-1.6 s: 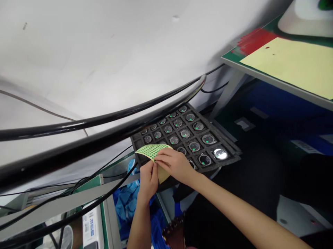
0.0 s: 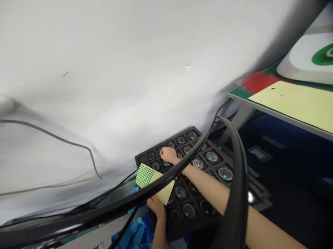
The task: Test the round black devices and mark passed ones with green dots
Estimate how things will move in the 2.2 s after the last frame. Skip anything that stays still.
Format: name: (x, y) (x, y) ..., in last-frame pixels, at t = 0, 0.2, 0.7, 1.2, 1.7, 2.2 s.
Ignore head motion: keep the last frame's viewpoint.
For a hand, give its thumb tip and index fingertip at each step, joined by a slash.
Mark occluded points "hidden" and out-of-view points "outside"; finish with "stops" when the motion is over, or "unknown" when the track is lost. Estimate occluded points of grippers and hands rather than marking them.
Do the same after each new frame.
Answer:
yellow sheet of green dot stickers: (155, 183) (155, 185) (169, 184) (165, 186) (146, 194) (149, 194)
left hand: (153, 184)/(154, 184) (152, 188)/(159, 188) (173, 204)/(175, 202) (170, 211)/(175, 211) (144, 199)/(148, 196) (146, 205)/(147, 198)
right hand: (159, 153)/(161, 151) (158, 152)/(160, 148) (174, 199)/(170, 198) (179, 200)/(180, 209) (181, 206)/(179, 211) (174, 221)/(176, 219)

